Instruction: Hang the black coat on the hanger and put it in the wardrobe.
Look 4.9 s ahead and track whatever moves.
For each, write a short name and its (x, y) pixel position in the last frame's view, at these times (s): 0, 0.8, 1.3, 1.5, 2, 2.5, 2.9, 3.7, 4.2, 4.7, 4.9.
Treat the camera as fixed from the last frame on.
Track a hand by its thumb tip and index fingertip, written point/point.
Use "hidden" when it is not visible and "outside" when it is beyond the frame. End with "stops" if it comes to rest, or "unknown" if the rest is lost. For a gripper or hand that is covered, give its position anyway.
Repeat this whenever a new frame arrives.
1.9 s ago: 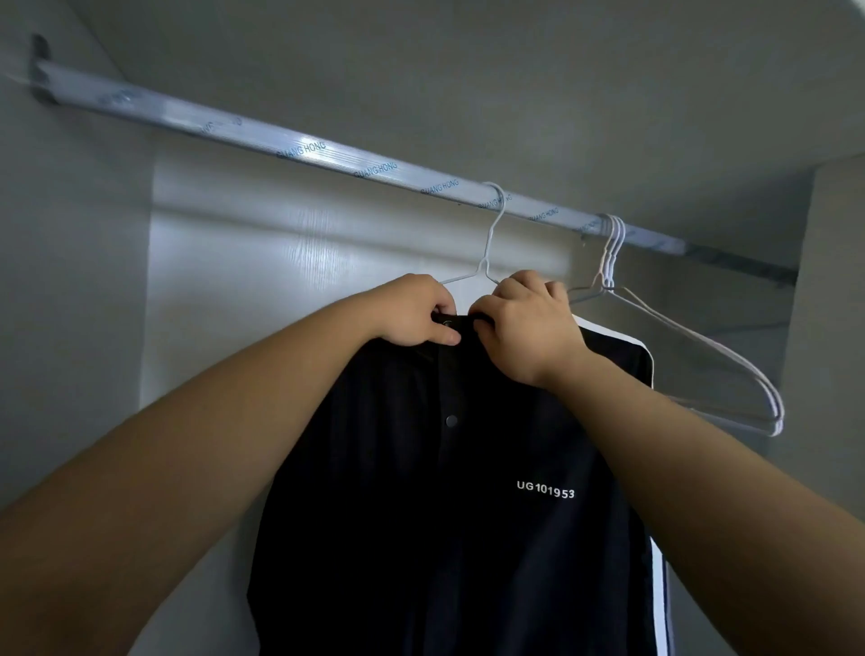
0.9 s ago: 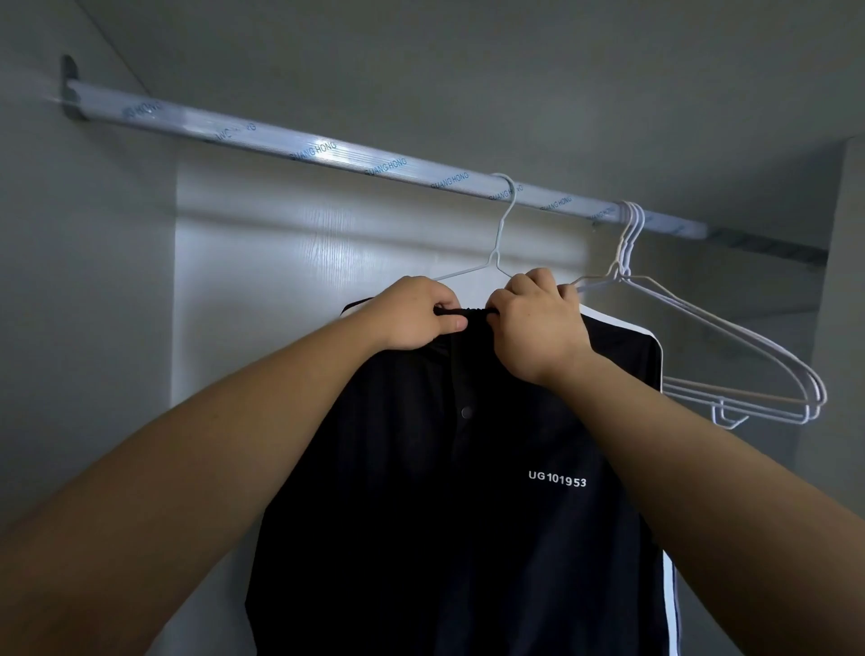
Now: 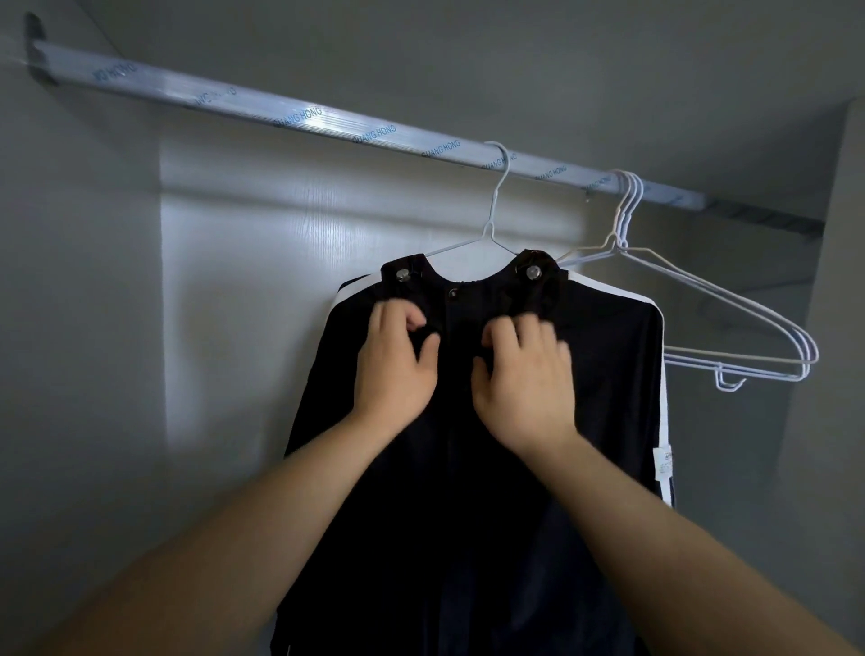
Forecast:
black coat with white stripes: (473, 480) (475, 489) (475, 486) (473, 486) (485, 485) (479, 484) (478, 478) (492, 485) (507, 467) (502, 488) (491, 508)
left hand: (432, 337)/(418, 322) (470, 395)/(440, 374) (469, 372)/(470, 370) (468, 375)/(467, 375) (454, 391)/(452, 380) (458, 392)/(459, 381) (474, 375)/(472, 386) (454, 373)/(442, 397) (445, 530)/(444, 546) outside outside
right hand: (483, 363)/(494, 345) (498, 400)/(499, 417) (498, 393)/(501, 413) (488, 393)/(489, 411) (469, 386)/(473, 372) (474, 384)/(469, 378) (477, 379)/(471, 379) (486, 389)/(477, 392) (488, 555)/(476, 557) outside outside

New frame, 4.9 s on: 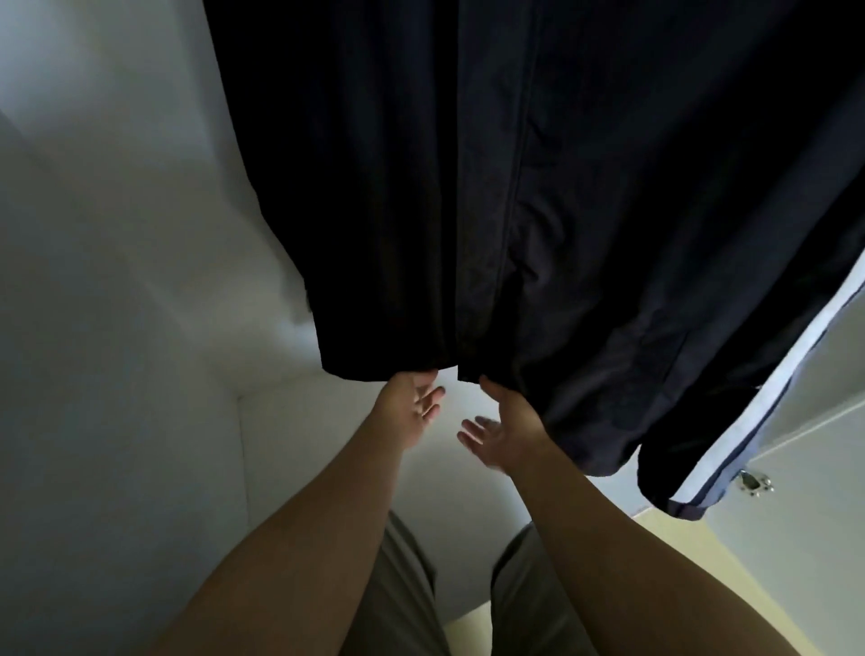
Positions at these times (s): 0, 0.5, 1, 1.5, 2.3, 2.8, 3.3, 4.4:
black coat with white stripes: (520, 162) (516, 233) (503, 237) (495, 255) (499, 264) (497, 266) (495, 248) (540, 40)
left hand: (436, 379)/(442, 379) (450, 396)/(459, 395) (464, 413)/(462, 411) (471, 422)/(467, 407) (473, 423)/(468, 415) (461, 406)/(454, 406) (455, 404)/(451, 407) (427, 27)/(419, 59)
right hand: (473, 382)/(479, 396) (508, 386)/(491, 397) (486, 419)/(480, 420) (478, 423)/(473, 425) (473, 424)/(473, 425) (471, 421)/(471, 423) (474, 414)/(476, 420) outside

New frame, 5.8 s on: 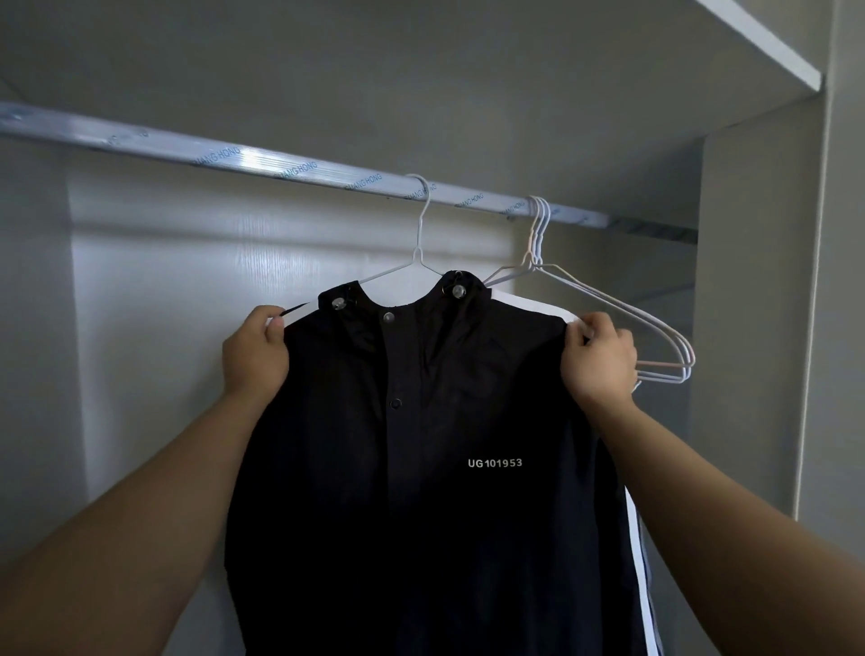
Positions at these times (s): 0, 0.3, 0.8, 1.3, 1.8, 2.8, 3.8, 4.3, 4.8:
black coat with white stripes: (432, 494) (420, 485) (402, 478) (417, 474) (397, 469) (397, 472) (391, 459) (445, 459) (387, 469)
white wire hanger: (418, 268) (416, 265) (413, 264) (419, 265) (438, 265) (437, 265) (444, 266) (447, 263) (342, 255)
left hand: (272, 321)/(282, 317) (288, 320)/(288, 312) (252, 276)/(259, 323) (261, 290)/(280, 321) (303, 254)/(281, 283) (271, 318)/(281, 314) (299, 298)/(286, 289) (427, 246)/(431, 268) (344, 220)/(337, 260)
right hand: (582, 325)/(579, 326) (570, 333)/(555, 307) (557, 348)/(543, 320) (574, 339)/(559, 312) (578, 365)/(562, 347) (574, 373)/(564, 347) (576, 363)/(566, 366) (543, 301)/(555, 333) (425, 312)/(436, 327)

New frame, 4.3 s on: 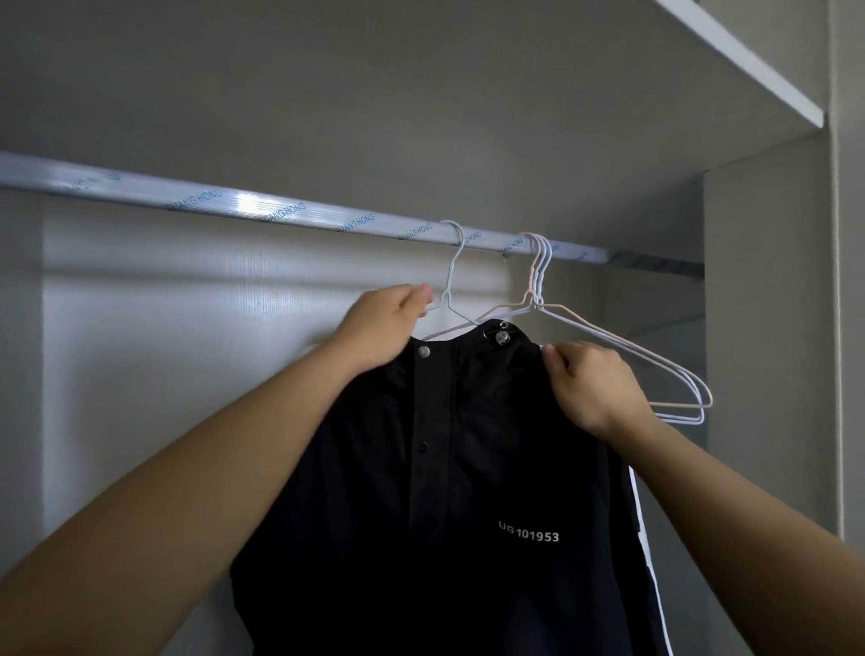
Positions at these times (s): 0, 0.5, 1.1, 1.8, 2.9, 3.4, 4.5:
black coat with white stripes: (446, 521) (381, 536) (161, 605) (183, 447) (183, 447) (183, 447) hidden
white wire hanger: (445, 307) (331, 302) (55, 287) outside hidden hidden hidden
pink wire hanger: (534, 335) (534, 335) (534, 335) (534, 335) (526, 341) (525, 310) outside
left hand: (423, 289)/(428, 310) (334, 263)/(327, 305) (77, 239)/(95, 293) (301, 235)/(289, 212) (493, 308)/(502, 314) (491, 279)/(503, 279) outside
right hand: (548, 345)/(563, 379) (422, 362)/(434, 378) (169, 361)/(201, 376) (335, 299)/(337, 365) (611, 348)/(600, 338) (611, 323)/(594, 314) outside

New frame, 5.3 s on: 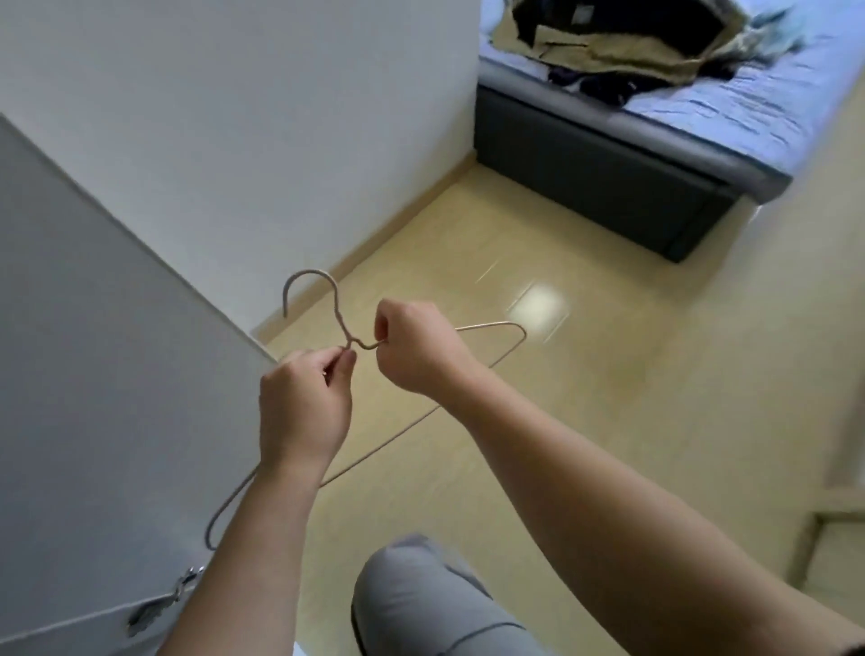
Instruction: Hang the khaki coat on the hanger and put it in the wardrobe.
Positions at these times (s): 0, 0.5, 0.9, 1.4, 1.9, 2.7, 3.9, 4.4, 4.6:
pink wire hanger: (362, 383) (553, 80) outside outside outside (604, 1) outside outside outside
khaki coat with black panels: (619, 30) (619, 30) (619, 30) (619, 30) (619, 30) (619, 30) outside outside outside
left hand: (349, 354)/(349, 361) (472, 37)/(482, 50) outside outside outside (537, 36)/(538, 40) outside outside outside
right hand: (396, 343)/(381, 340) (632, 8)/(604, 12) outside outside outside outside/(603, 4) outside outside outside

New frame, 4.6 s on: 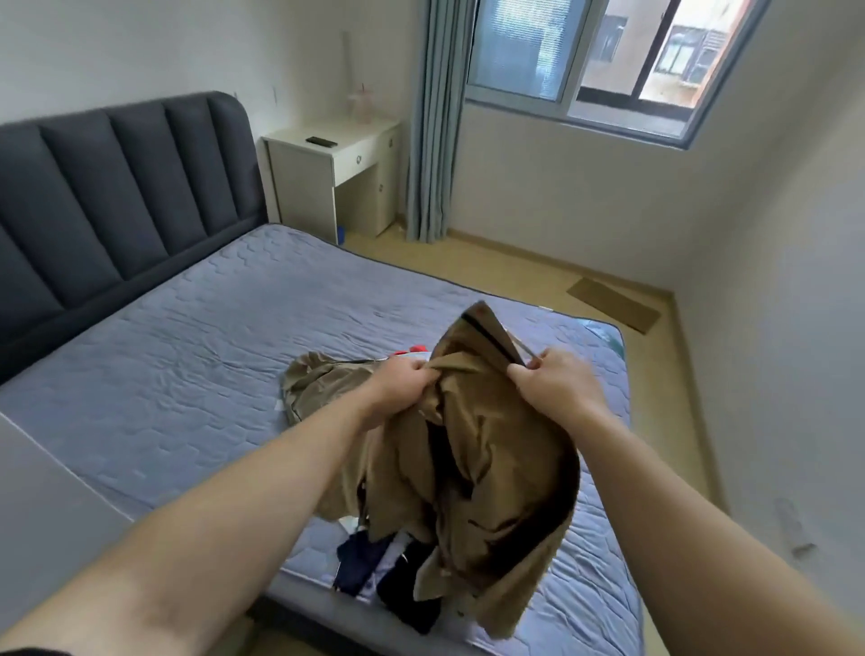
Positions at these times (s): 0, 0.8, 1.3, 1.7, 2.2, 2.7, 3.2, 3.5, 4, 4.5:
pink wire hanger: (530, 354) (484, 404) (493, 389) (560, 418) (714, 439) (740, 476) (745, 470) (738, 466) (574, 469) (544, 499)
khaki coat with black panels: (466, 460) (417, 472) (425, 462) (452, 462) (521, 477) (525, 493) (511, 465) (516, 466) (465, 502) (450, 501)
left hand: (439, 369)/(438, 384) (430, 368)/(449, 344) (381, 453)/(373, 446) (366, 390)/(368, 398) (434, 363)/(448, 356) (411, 368)/(420, 358) (453, 326)/(435, 342) (479, 308)/(467, 334) (434, 365)/(429, 366) (426, 361)/(422, 367)
right hand: (514, 369)/(527, 380) (446, 388)/(445, 374) (464, 371)/(465, 359) (524, 393)/(528, 383) (661, 417)/(683, 418) (685, 465)/(703, 461) (703, 439)/(705, 428) (673, 438)/(699, 433) (572, 428)/(585, 469) (541, 464)/(543, 493)

